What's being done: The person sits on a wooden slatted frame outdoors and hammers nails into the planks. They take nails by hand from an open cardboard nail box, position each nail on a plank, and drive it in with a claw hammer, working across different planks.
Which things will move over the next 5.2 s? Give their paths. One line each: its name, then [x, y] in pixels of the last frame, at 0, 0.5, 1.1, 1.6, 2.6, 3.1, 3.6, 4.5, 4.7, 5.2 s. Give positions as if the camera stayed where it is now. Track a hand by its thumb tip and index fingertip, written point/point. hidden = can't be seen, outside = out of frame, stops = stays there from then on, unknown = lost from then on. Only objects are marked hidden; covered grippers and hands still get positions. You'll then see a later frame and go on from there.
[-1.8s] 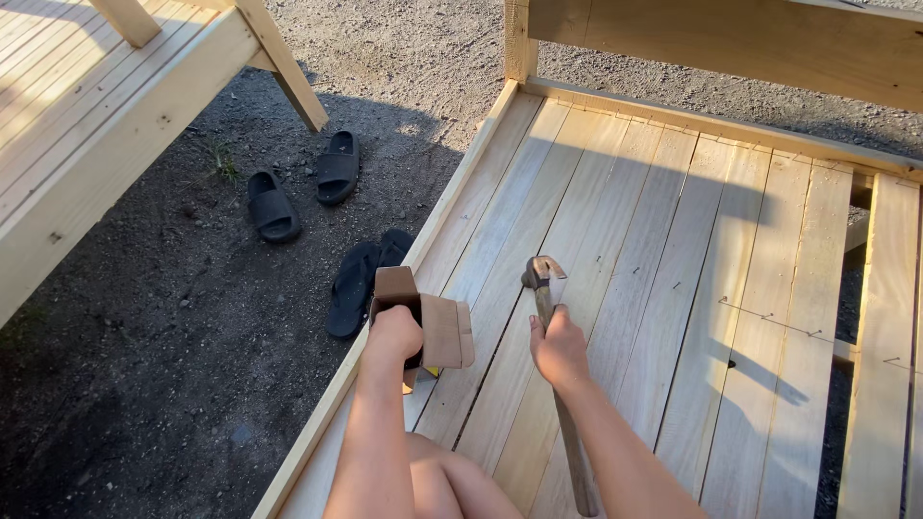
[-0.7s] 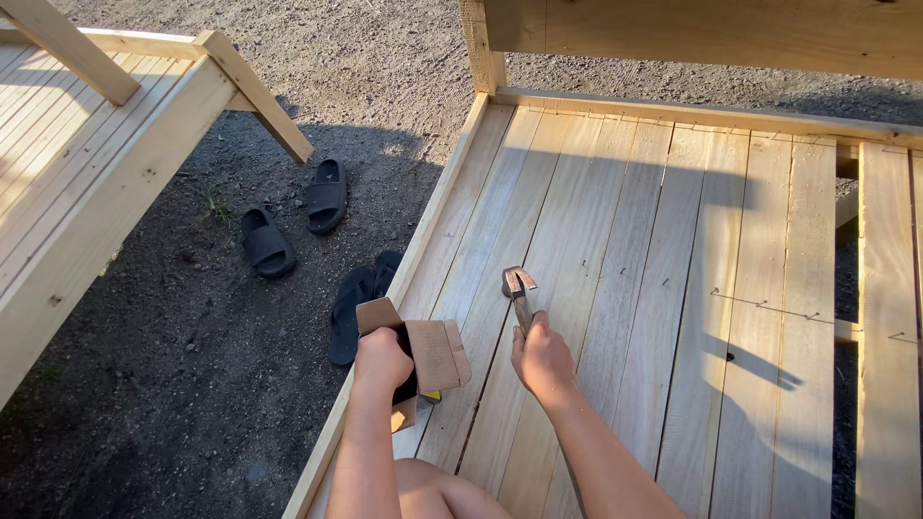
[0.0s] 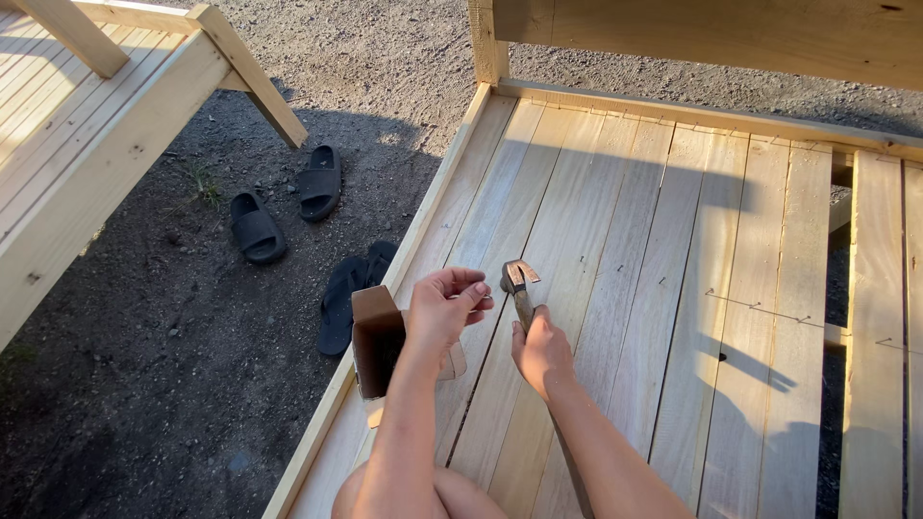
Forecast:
claw hammer with wooden handle: [528, 320] [578, 315] [606, 323] [629, 336] [597, 318] [596, 316] [597, 319] [587, 281] [577, 288] [588, 312]
small steel nail: [486, 294] [516, 305] [515, 284] [502, 242] [540, 243] [543, 247] stops
left hand: [478, 286]/[481, 281] [516, 304]/[514, 300] [511, 290]/[510, 289] [499, 247]/[499, 246] [539, 250]/[537, 250] [536, 251]/[536, 254] [542, 257]/[539, 257] stops
right hand: [517, 323]/[538, 323] [563, 317]/[580, 324] [590, 323]/[609, 333] [614, 338]/[628, 353] [583, 321]/[599, 323] [582, 318]/[597, 325] [582, 319]/[598, 324] [574, 285]/[591, 288] [566, 289]/[586, 297] [574, 316]/[594, 325]

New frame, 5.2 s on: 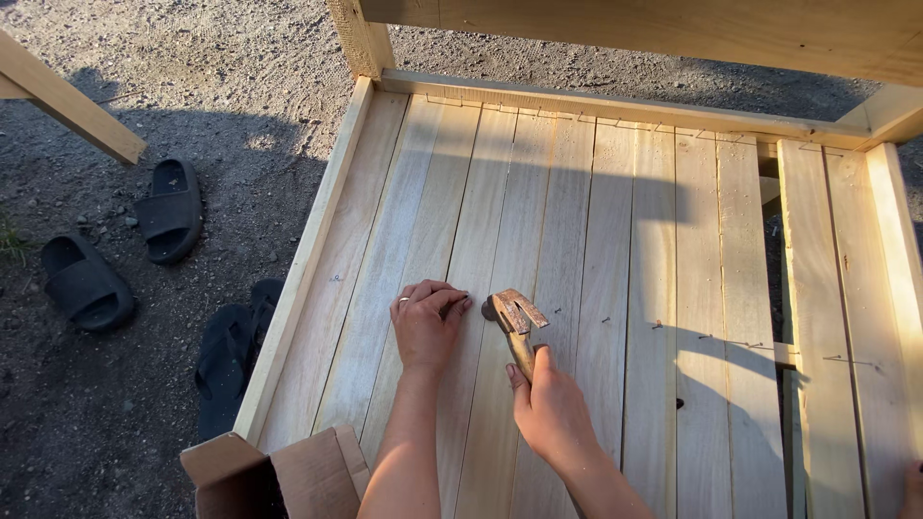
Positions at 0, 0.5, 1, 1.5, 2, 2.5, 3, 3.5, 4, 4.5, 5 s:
claw hammer with wooden handle: [526, 360] [526, 343] [512, 329] [495, 324] [383, 402] [412, 399] [486, 377] [534, 357] [550, 351] [537, 361] [532, 361]
small steel nail: hidden hidden hidden hidden hidden hidden [412, 332] [409, 279] [424, 286] stops
left hand: [466, 305]/[461, 296] [447, 335]/[416, 300] [447, 332]/[417, 296] [423, 315]/[421, 314] [326, 458]/[328, 448] [293, 460]/[290, 448] [403, 335]/[410, 321] [414, 281]/[408, 281] [429, 284]/[425, 285] [419, 284]/[417, 286] [419, 284]/[419, 286]
right hand: [511, 368]/[536, 373] [511, 353]/[538, 361] [493, 331]/[516, 327] [475, 327]/[499, 343] [359, 426]/[386, 408] [393, 424]/[413, 389] [471, 389]/[491, 372] [523, 367]/[539, 356] [529, 363]/[544, 352] [522, 371]/[542, 350] [519, 373]/[538, 357]

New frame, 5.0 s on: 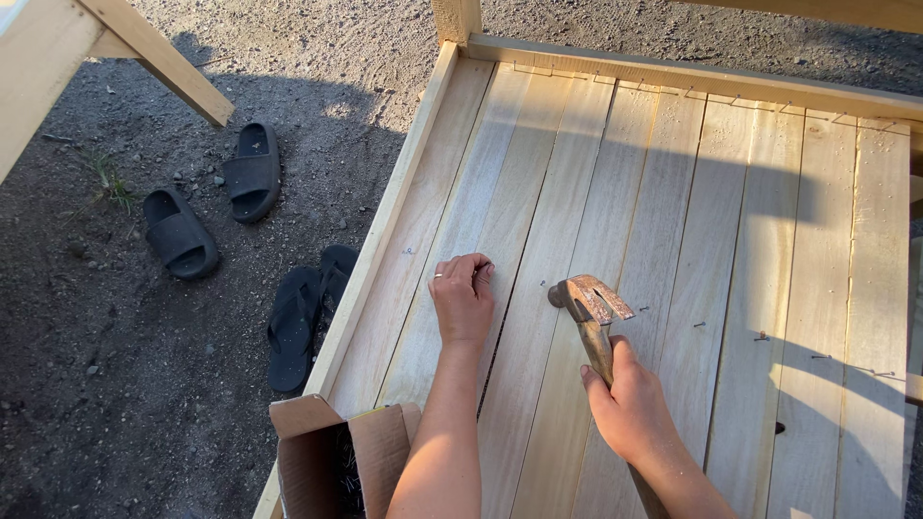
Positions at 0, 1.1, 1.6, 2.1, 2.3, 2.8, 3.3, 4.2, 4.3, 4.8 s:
claw hammer with wooden handle: [601, 358] [605, 358] [592, 366] [546, 317] [560, 343] [559, 344] [556, 317] [528, 361] [521, 360] [514, 344]
left hand: [486, 264]/[486, 267] [494, 269]/[491, 270] [494, 270]/[490, 270] [493, 273]/[490, 274] [493, 270]/[491, 272] [483, 298]/[469, 272] [482, 313]/[462, 278] [462, 306]/[442, 275] [464, 304]/[448, 275] [354, 382]/[372, 390]
right hand: [586, 368]/[607, 354] [589, 369]/[609, 357] [577, 379]/[597, 365] [535, 335]/[560, 332] [548, 357]/[570, 345] [550, 359]/[573, 349] [542, 337]/[565, 333] [514, 376]/[537, 373] [511, 374]/[535, 370] [504, 358]/[526, 357]

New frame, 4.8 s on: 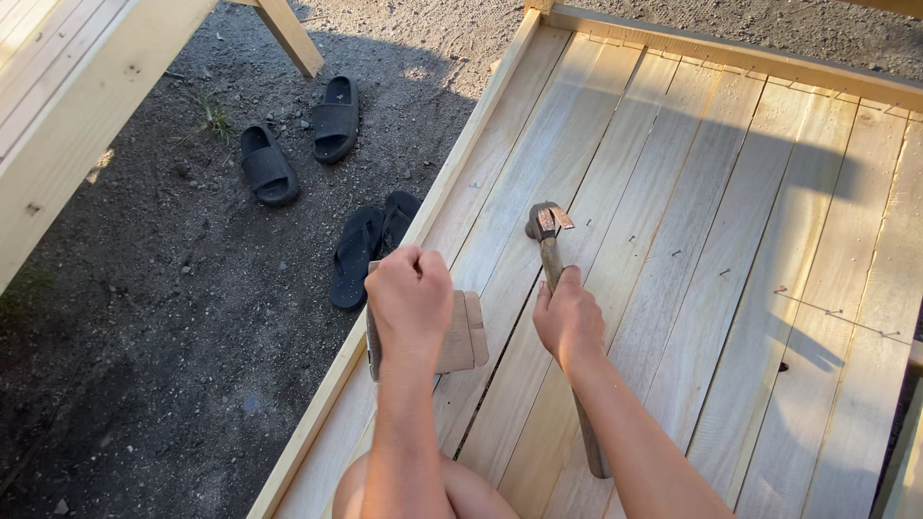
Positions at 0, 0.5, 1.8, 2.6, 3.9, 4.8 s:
claw hammer with wooden handle: [555, 277] [550, 276] [558, 280] [597, 292] [591, 293] [551, 226]
small steel nail: hidden hidden [530, 232] [502, 196] [510, 193] [512, 195]
left hand: [427, 270]/[439, 282] [411, 300]/[409, 296] [520, 230]/[521, 221] [503, 208]/[500, 207] [510, 202]/[506, 206] [515, 206]/[509, 212]
right hand: [545, 286]/[564, 290] [541, 285]/[561, 287] [547, 284]/[567, 288] [578, 299]/[592, 310] [575, 299]/[594, 306] [541, 241]/[559, 238]

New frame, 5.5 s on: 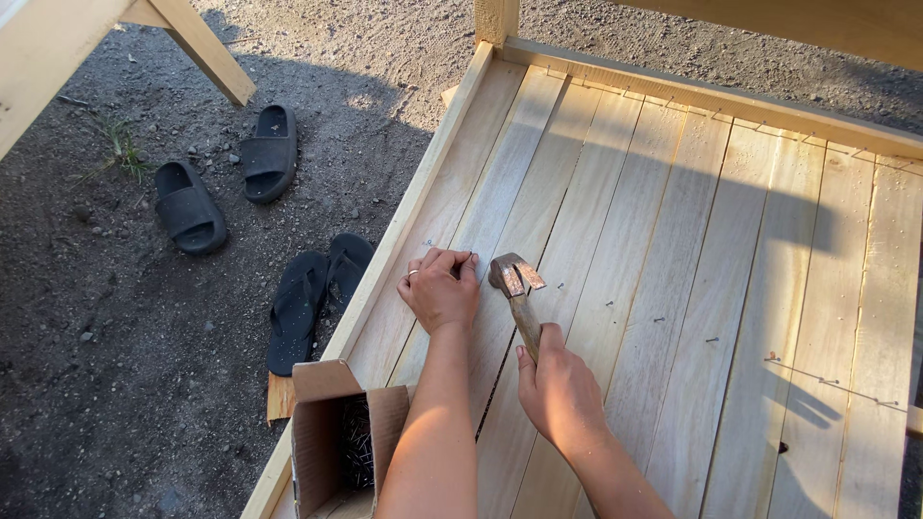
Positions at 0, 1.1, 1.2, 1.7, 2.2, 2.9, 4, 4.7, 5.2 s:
claw hammer with wooden handle: [529, 332] [522, 287] [516, 296] [552, 386] [540, 366] [537, 362] [552, 366] [536, 355] [537, 341]
left hand: [475, 256]/[470, 262] [463, 310]/[446, 277] [463, 311]/[446, 278] [460, 308]/[444, 276] [502, 294]/[502, 275] [377, 363]/[369, 348] [410, 353]/[411, 343] [402, 369]/[408, 359] [404, 405]/[404, 373]
right hand: [523, 348]/[545, 347] [506, 306]/[533, 300] [505, 307]/[530, 299] [541, 401]/[560, 393] [528, 380]/[551, 378] [527, 376]/[550, 374] [542, 380]/[567, 369] [533, 377]/[548, 356] [527, 356]/[545, 337]

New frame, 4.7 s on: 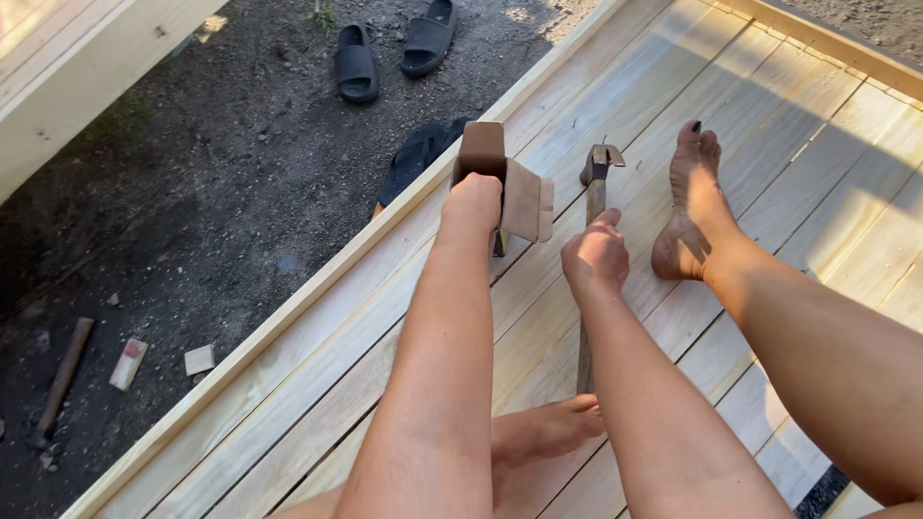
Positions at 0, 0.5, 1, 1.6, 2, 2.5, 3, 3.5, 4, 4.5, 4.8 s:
claw hammer with wooden handle: [596, 223] [600, 216] [601, 219] [617, 220] [612, 215] [622, 226] [641, 183] [506, 271] stops
open cardboard nail box: [499, 190] [499, 190] [499, 190] [499, 190] [499, 190] [517, 200] [602, 171] [605, 186] stops
small steel nail: hidden hidden hidden hidden hidden hidden hidden [392, 275] [432, 264] stops
left hand: [487, 204]/[493, 203] [482, 222]/[490, 199] [505, 224]/[510, 219] [505, 196]/[508, 187] [476, 188]/[473, 191] [483, 194]/[487, 195] [535, 173]/[536, 173] [392, 273]/[392, 270] [434, 262]/[414, 241] stops
right hand: [587, 238]/[605, 229] [587, 225]/[608, 216] [590, 232]/[610, 224] [606, 233]/[629, 220] [604, 228]/[625, 213] [602, 223]/[613, 221] [606, 192]/[623, 180] [489, 272]/[507, 258] [492, 276]/[509, 264] stops

